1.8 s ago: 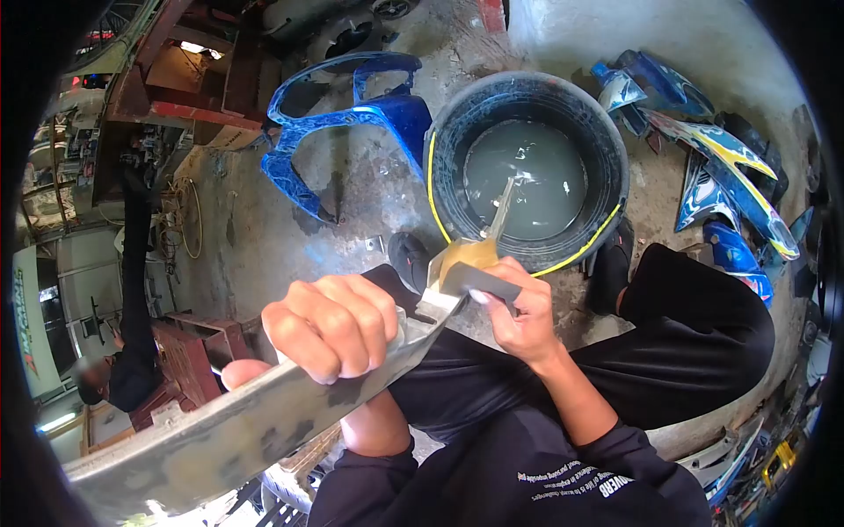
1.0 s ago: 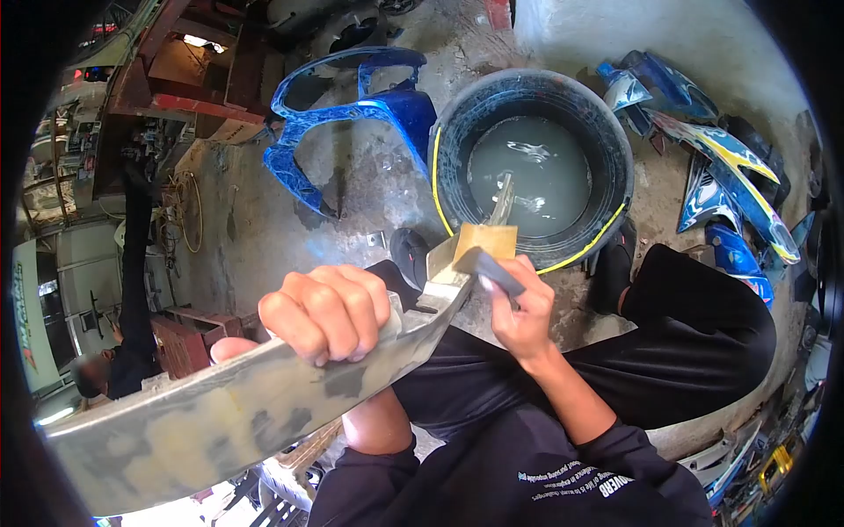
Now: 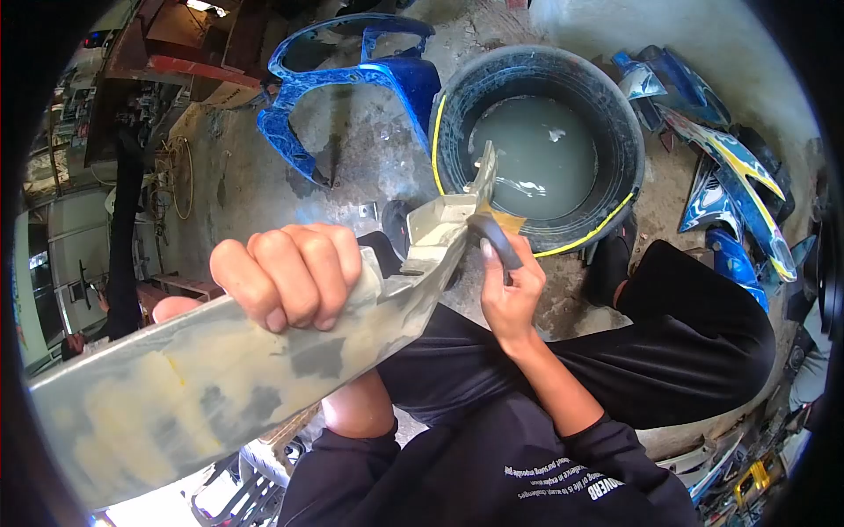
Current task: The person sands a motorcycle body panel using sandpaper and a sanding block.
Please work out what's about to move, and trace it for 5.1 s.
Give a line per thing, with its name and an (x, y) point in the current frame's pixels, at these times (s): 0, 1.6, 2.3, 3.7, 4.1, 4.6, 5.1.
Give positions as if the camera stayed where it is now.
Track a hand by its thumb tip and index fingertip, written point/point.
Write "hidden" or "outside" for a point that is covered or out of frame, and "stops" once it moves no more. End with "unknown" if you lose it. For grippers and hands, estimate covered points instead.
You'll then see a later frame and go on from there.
long grey and yellow motorcycle body panel: (257, 358) (255, 347) (256, 347) (241, 336) (232, 331) (234, 328) (230, 321)
folded yellow and grey sandpaper: (496, 232) (453, 270) (460, 255) (412, 263) (419, 247) (429, 234) (412, 298)
left hand: (154, 308)/(270, 325) (167, 271)/(276, 292) (163, 272)/(277, 293) (183, 253)/(283, 284) (185, 248)/(293, 285) (186, 240)/(282, 275) (197, 259)/(270, 269)
right hand: (483, 251)/(481, 234) (434, 300)/(435, 271) (442, 294)/(437, 263) (403, 312)/(389, 275) (404, 299)/(384, 262) (405, 296)/(386, 257) (406, 337)/(380, 314)

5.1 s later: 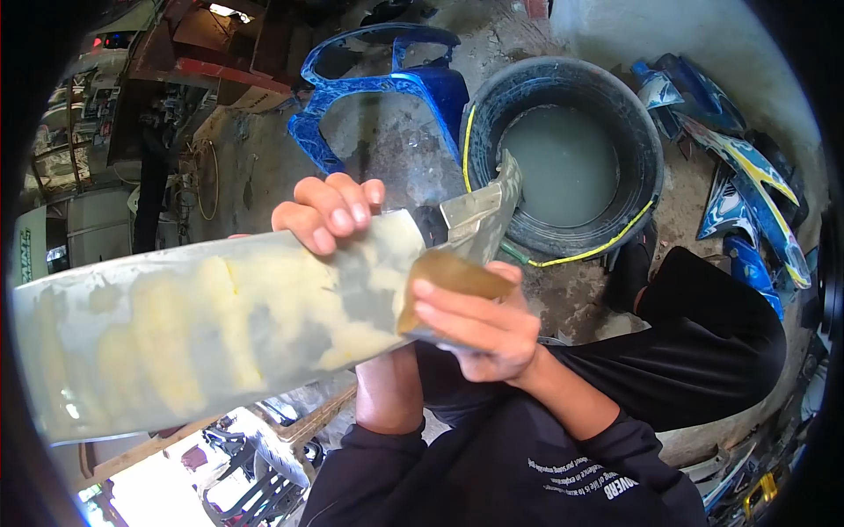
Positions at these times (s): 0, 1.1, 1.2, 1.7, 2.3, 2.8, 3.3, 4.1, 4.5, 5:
long grey and yellow motorcycle body panel: (283, 310) (284, 295) (284, 293) (293, 297) (289, 299) (293, 285) (304, 277) (336, 290) (342, 280) (333, 287)
folded yellow and grey sandpaper: (451, 295) (473, 307) (493, 291) (517, 259) (500, 273) (509, 273) (502, 246) (538, 216) (522, 229) (515, 225)
left hand: (251, 251)/(327, 262) (275, 254)/(292, 235) (276, 253)/(291, 234) (281, 254)/(295, 239) (269, 253)/(284, 243) (269, 249)/(282, 236) (291, 234)/(308, 213) (317, 239)/(334, 270) (315, 245)/(337, 264) (314, 258)/(329, 276)
right hand: (444, 331)/(422, 309) (452, 328)/(448, 303) (460, 327)/(467, 293) (500, 285)/(497, 256) (488, 302)/(480, 275) (477, 308)/(472, 279) (483, 280)/(481, 246) (519, 241)/(524, 206) (500, 266)/(504, 226) (493, 258)/(499, 219)

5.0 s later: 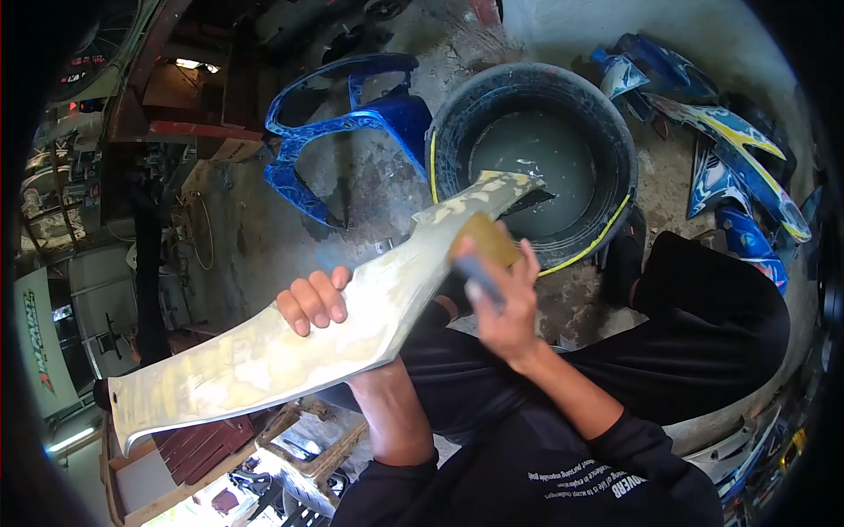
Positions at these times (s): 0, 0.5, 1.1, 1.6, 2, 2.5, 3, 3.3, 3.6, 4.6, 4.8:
long grey and yellow motorcycle body panel: (310, 343) (316, 341) (319, 338) (319, 342) (320, 341) (324, 342) (327, 337) stops
folded yellow and grey sandpaper: (483, 252) (489, 243) (482, 263) (492, 247) (482, 260) (492, 254) (505, 246) (505, 246) (502, 246) (484, 261) (502, 247)
left hand: (288, 320)/(305, 333) (291, 315)/(309, 331) (295, 309)/(314, 326) (298, 312)/(315, 326) (300, 311)/(319, 327) (302, 314)/(324, 327) (305, 308)/(327, 321) (306, 308)/(328, 321) (301, 312)/(327, 321) (309, 308)/(329, 318) (314, 307)/(335, 318)
right hand: (466, 287)/(464, 250) (487, 269)/(486, 241) (481, 283)/(473, 259) (485, 274)/(481, 254) (479, 281)/(474, 269) (489, 268)/(490, 254) (494, 266)/(493, 252) (494, 264)/(495, 251) (491, 269)/(492, 254) (480, 287)/(474, 275) (496, 267)/(492, 251)

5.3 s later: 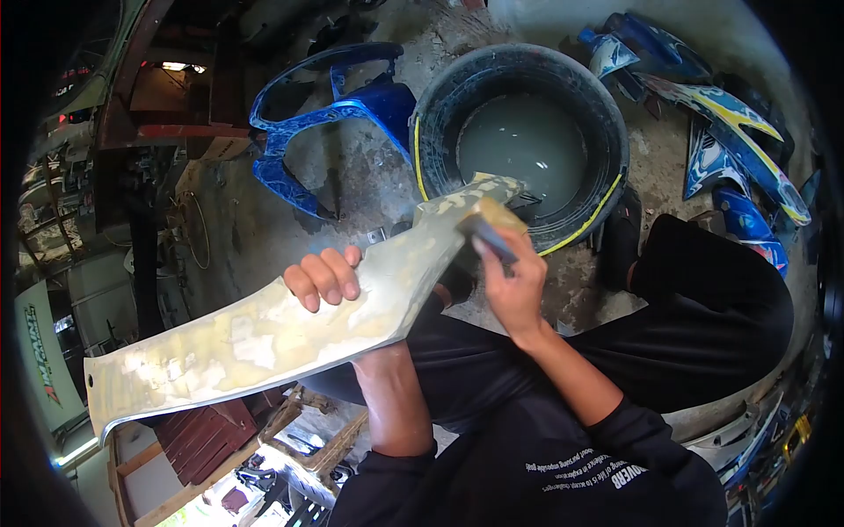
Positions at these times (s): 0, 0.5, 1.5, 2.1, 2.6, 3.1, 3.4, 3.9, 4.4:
folded yellow and grey sandpaper: (491, 225) (468, 256) (484, 232) (468, 255) (489, 230) (479, 237) (483, 235) (473, 246) (496, 224)
right hand: (482, 247)/(480, 230) (465, 280)/(461, 264) (477, 261)/(476, 242) (465, 284)/(459, 269) (482, 253)/(478, 238) (472, 260)/(473, 247) (473, 258)/(471, 242) (470, 270)/(466, 258) (484, 246)/(483, 232)

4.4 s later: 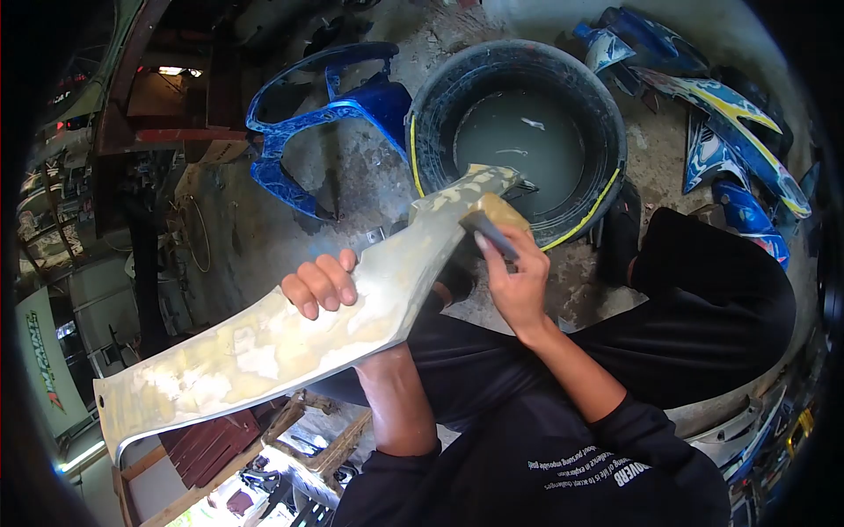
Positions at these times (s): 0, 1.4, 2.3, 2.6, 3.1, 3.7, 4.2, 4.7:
long grey and yellow motorcycle body panel: (311, 335) (292, 344) (295, 341) (291, 345) (291, 344) (292, 343) (267, 349) (259, 340)
folded yellow and grey sandpaper: (493, 221) (475, 240) (474, 248) (477, 244) (463, 261) (481, 236) (519, 137) (495, 148)
left hand: (293, 309)/(312, 315) (301, 303)/(332, 322) (313, 300)/(338, 321) (319, 305)/(344, 324) (345, 305)/(365, 320) (363, 302)/(378, 312) (314, 310)/(344, 325) (304, 294)/(332, 309)
right hand: (482, 244)/(481, 229) (471, 263)/(463, 246) (471, 272)/(465, 258) (472, 263)/(468, 250) (454, 293)/(448, 273) (472, 253)/(470, 241) (508, 125)/(519, 133) (486, 141)/(480, 150)

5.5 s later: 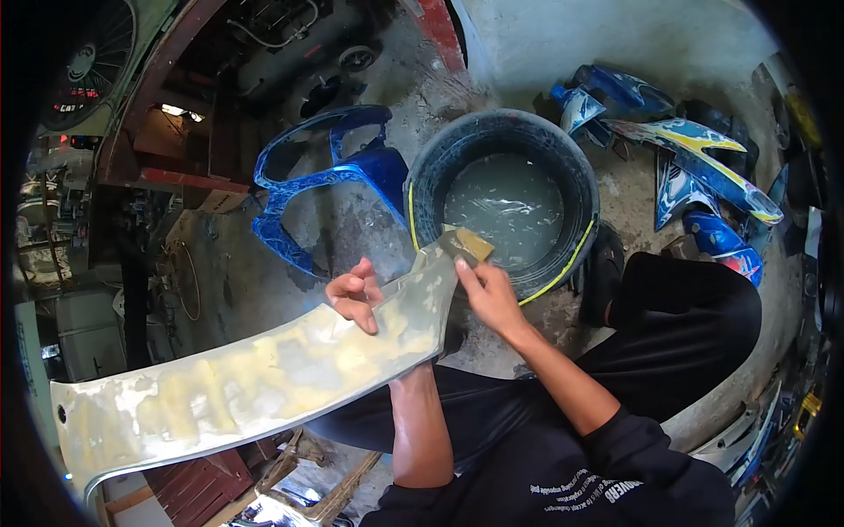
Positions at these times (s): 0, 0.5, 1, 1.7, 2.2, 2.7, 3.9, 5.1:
long grey and yellow motorcycle body panel: (301, 369) (309, 373) (313, 382) (314, 378) (313, 376) (314, 373) (311, 377) (319, 377)
folded yellow and grey sandpaper: (466, 246) (472, 257) (461, 289) (460, 310) (449, 335) (459, 292) (464, 287) (474, 279)
left hand: (364, 307)/(371, 317) (359, 327)/(372, 333) (359, 338)/(379, 342) (353, 338)/(373, 345) (352, 342)/(370, 343) (366, 326)/(379, 315) (347, 334)/(351, 310) (361, 332)/(375, 314)
right hand: (458, 263)/(466, 284) (469, 274)/(464, 278) (472, 311)/(468, 278) (463, 337)/(461, 317) (453, 370)/(445, 346) (465, 318)/(455, 299) (464, 309)/(457, 294) (470, 302)/(468, 297)

